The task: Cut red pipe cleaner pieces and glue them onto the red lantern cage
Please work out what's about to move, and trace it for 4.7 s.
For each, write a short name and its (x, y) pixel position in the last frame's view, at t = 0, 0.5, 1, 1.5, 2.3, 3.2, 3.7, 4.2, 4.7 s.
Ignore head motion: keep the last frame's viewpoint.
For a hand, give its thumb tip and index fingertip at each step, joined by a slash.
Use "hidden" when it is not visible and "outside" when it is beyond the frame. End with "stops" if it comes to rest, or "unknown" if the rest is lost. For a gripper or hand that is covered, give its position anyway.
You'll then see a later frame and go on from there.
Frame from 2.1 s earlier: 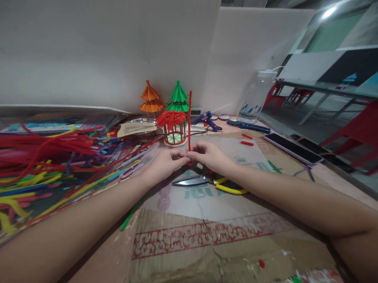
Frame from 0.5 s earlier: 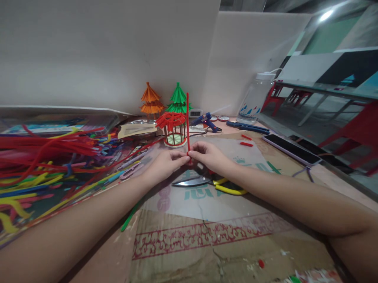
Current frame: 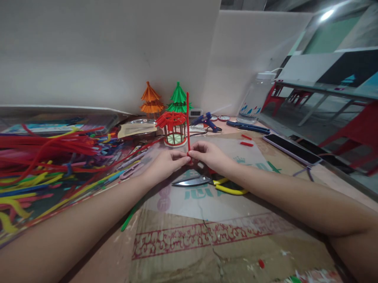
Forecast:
scissors with yellow and red handles: (211, 182) (211, 182) (211, 182) (211, 182) (211, 182) (211, 182) (213, 181) (216, 168) (219, 156)
right hand: (186, 153)/(191, 153) (186, 152)/(190, 155) (202, 160)/(204, 157) (185, 165)/(188, 160) (187, 167)/(191, 159) (217, 172)/(213, 168) (226, 177)/(206, 176) unknown

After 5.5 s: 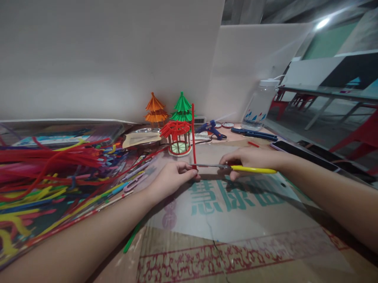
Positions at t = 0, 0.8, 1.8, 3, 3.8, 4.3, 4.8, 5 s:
long red pipe cleaner: (194, 136) (193, 143) (198, 148) (197, 134) (201, 138) (203, 139) (202, 139) (204, 136)
scissors with yellow and red handles: (227, 167) (226, 167) (219, 189) stops
short red pipe cleaner piece: (194, 167) (194, 167) (187, 158) (190, 159) (193, 162) stops
left hand: (198, 172)/(198, 177) (198, 170)/(197, 176) (190, 161)/(189, 162) (194, 162)/(196, 168) (196, 166)/(197, 171) stops
right hand: (228, 181)/(223, 174) (225, 178)/(222, 173) (205, 154)/(196, 152) (193, 158)/(195, 158) (196, 162)/(192, 163) (198, 146)/(199, 142) (209, 139)/(205, 136) (194, 159)/(194, 159)

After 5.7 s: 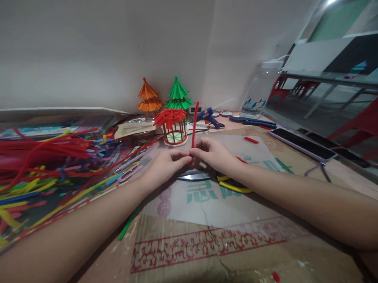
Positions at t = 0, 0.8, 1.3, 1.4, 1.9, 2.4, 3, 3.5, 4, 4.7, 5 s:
long red pipe cleaner: (195, 127) (191, 127) (192, 128) (188, 128) (191, 128) (190, 127) (187, 128) (187, 130) stops
right hand: (189, 151)/(194, 152) (188, 151)/(193, 153) (188, 151)/(192, 153) (187, 152)/(191, 153) (187, 152)/(192, 153) (187, 151)/(192, 152) (187, 151)/(191, 153) (192, 151)/(195, 147) (189, 163)/(191, 155) (232, 176)/(207, 169) (229, 173)/(216, 174)

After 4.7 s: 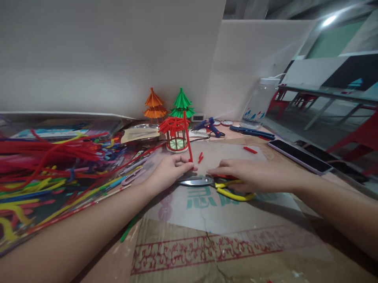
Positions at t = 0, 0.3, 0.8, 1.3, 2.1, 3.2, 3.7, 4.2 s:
scissors with yellow and red handles: (214, 182) (219, 182) (231, 160) (225, 163) (226, 164) stops
right hand: (230, 184)/(207, 176) (228, 181)/(216, 182) (230, 170)/(223, 162) (225, 176)/(217, 168) (228, 177)/(217, 168) (226, 177)/(217, 170) (224, 175)/(222, 173) (225, 177)/(223, 175)

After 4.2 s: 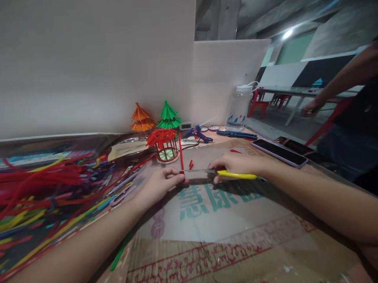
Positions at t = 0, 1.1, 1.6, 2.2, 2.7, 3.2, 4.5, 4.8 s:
long red pipe cleaner: (181, 151) (189, 147) (187, 143) (184, 138) (190, 149) (203, 143) (180, 151) (180, 152)
scissors with yellow and red handles: (214, 171) (203, 185) stops
left hand: (188, 175)/(182, 181) (177, 165)/(176, 163) (179, 164)/(176, 170) (177, 165)/(176, 170) (181, 169)/(178, 164) (182, 169)/(181, 168) (183, 171)/(184, 176) (184, 171)/(184, 177)
right hand: (214, 182)/(213, 180) (200, 159)/(199, 161) (187, 152)/(187, 146) (189, 146)/(190, 142) (191, 161)/(191, 162) (198, 159)/(202, 158) (179, 165)/(184, 166) (179, 166)/(183, 167)

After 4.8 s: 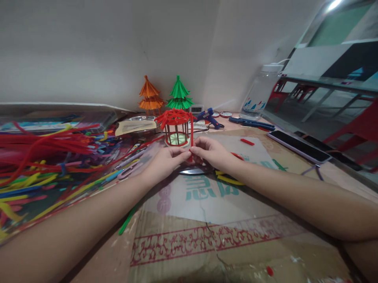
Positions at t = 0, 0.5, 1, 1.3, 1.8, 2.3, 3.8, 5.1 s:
scissors with yellow and red handles: (211, 171) (211, 171) (211, 171) (211, 171) (211, 171) (211, 171) (232, 149) (227, 157)
right hand: (189, 148)/(193, 150) (188, 149)/(194, 151) (188, 149)/(194, 151) (188, 150)/(193, 151) (187, 150)/(193, 151) (188, 149)/(193, 151) (232, 160)/(226, 150) (226, 171)/(220, 163)

